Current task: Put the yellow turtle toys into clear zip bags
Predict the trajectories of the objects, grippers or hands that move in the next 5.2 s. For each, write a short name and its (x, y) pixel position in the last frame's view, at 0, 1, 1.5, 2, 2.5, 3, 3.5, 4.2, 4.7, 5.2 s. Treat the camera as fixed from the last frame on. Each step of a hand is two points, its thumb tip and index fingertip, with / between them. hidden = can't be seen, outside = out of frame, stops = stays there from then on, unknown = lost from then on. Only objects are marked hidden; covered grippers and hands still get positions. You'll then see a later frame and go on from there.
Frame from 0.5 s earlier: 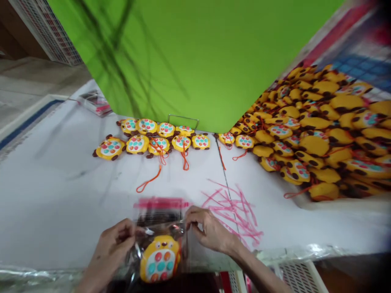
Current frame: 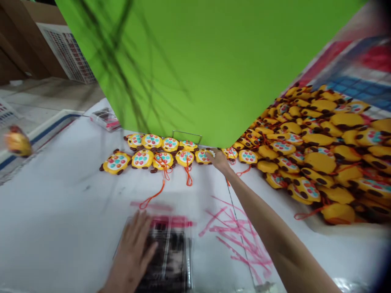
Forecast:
yellow turtle toy: (205, 156) (206, 180) (189, 281) (178, 248) (166, 226) (164, 228) (172, 231) (173, 257) (173, 275) (175, 287)
clear zip bag: hidden hidden hidden hidden (167, 264) (165, 264) (172, 267) (175, 265) (173, 268) (173, 275)
left hand: (150, 241)/(150, 219) (166, 246)/(180, 235) (172, 246)/(178, 227) unknown
right hand: (206, 153)/(209, 150) (218, 169)/(217, 173) (199, 248)/(199, 250) (198, 235)/(194, 237) (191, 230)/(187, 228) (188, 230)/(184, 228) (196, 230)/(193, 228) (193, 232)/(191, 240) (186, 251)/(184, 255) (185, 250)/(186, 261)

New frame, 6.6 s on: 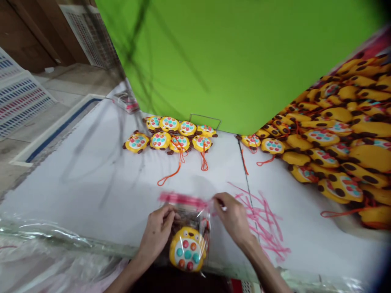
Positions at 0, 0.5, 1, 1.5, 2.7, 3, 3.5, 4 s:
clear zip bag: (188, 243) (187, 237) (188, 238) (190, 239) (186, 246) (185, 248) (185, 250) hidden
thin pink seal strip: (203, 208) (211, 204) (220, 200) (228, 181) (224, 254) (204, 256) (214, 226) (221, 203)
left hand: (175, 211)/(179, 214) (173, 212)/(173, 215) (174, 214)/(175, 217) (175, 215)/(175, 219) (166, 219)/(166, 225) (167, 219)/(161, 229) (163, 224)/(158, 230) unknown
right hand: (217, 200)/(214, 202) (251, 220)/(245, 213) (243, 211)/(236, 202) (233, 202)/(244, 181) (215, 225)/(208, 227) (215, 226)/(206, 229) (209, 219)/(212, 232) (243, 225)/(237, 210)

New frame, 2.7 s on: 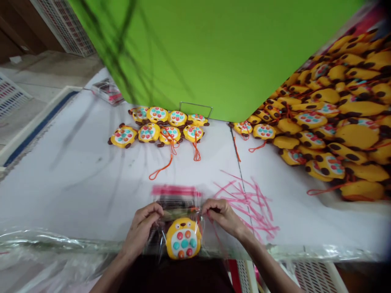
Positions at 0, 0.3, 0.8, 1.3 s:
thin pink seal strip: (219, 240) (199, 244) (208, 215) (214, 192)
left hand: (160, 213)/(160, 218) (161, 212)/(155, 223) (157, 218)/(152, 224) unknown
right hand: (209, 213)/(202, 216) (209, 214)/(200, 219) (203, 209)/(206, 220) (236, 211)/(230, 197)

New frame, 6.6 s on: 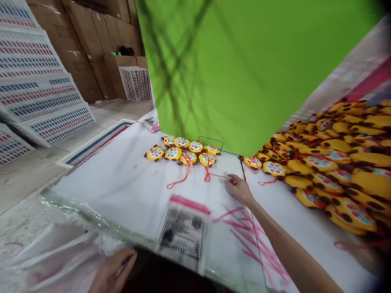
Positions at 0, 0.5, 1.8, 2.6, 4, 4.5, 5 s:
yellow turtle toy: (155, 153) (155, 153) (158, 177) (196, 179) (197, 188) (200, 191) (202, 194)
thin pink seal strip: (218, 176) (219, 198) hidden (221, 194) stops
right hand: (227, 182)/(227, 177) (219, 209)/(216, 196) (151, 178)/(163, 157) (211, 180)/(212, 181) (205, 197)/(205, 201) (205, 200)/(203, 204) (204, 206)/(201, 209)

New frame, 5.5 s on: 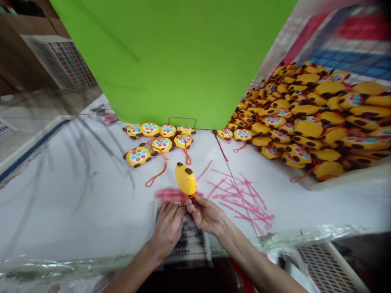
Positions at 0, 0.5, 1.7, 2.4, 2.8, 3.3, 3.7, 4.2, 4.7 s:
yellow turtle toy: (186, 179) (187, 179) (185, 206) (170, 225) (177, 239) (169, 256) (189, 246) (186, 271) (191, 278)
clear zip bag: (182, 228) (182, 228) (184, 239) (174, 224) (179, 231) (175, 245) (190, 243) (190, 261) (194, 268)
left hand: (183, 213)/(189, 214) (183, 212)/(188, 213) (165, 200)/(170, 206) (160, 188)/(159, 191) (162, 194)/(162, 198) (156, 203)/(158, 209) (161, 207)/(164, 210) (165, 215)/(170, 217) (170, 213)/(175, 219)
right hand: (190, 193)/(190, 199) (198, 188)/(195, 194) (203, 201)/(202, 209) (181, 212)/(178, 208) (184, 214)/(187, 224) (177, 213)/(174, 217) (187, 205)/(191, 209) (174, 242)/(177, 247) (171, 256)/(178, 241)

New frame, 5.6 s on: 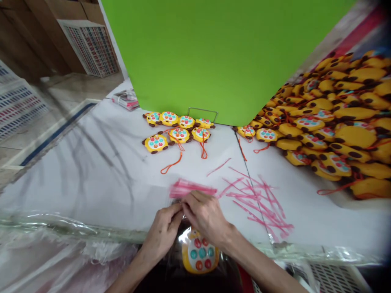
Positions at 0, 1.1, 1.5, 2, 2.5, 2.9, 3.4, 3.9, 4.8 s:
yellow turtle toy: (200, 251) (200, 245) (200, 245) (177, 236) (22, 97) hidden hidden hidden hidden
clear zip bag: (199, 247) (197, 238) (196, 243) (175, 231) (21, 96) hidden hidden hidden hidden
yellow turtle toy: (156, 143) (156, 143) (156, 143) (156, 143) (156, 144) (166, 150) (166, 162) (166, 179) (211, 225)
left hand: (184, 211)/(190, 218) (181, 212)/(180, 215) (175, 213)/(177, 216) (148, 206)/(144, 210) (192, 219)/(192, 202) (202, 214)/(200, 210) unknown
right hand: (186, 205)/(186, 208) (210, 210)/(209, 210) (217, 213)/(215, 216) (218, 206)/(209, 211) (162, 147)/(161, 144) (154, 150)/(161, 145) unknown

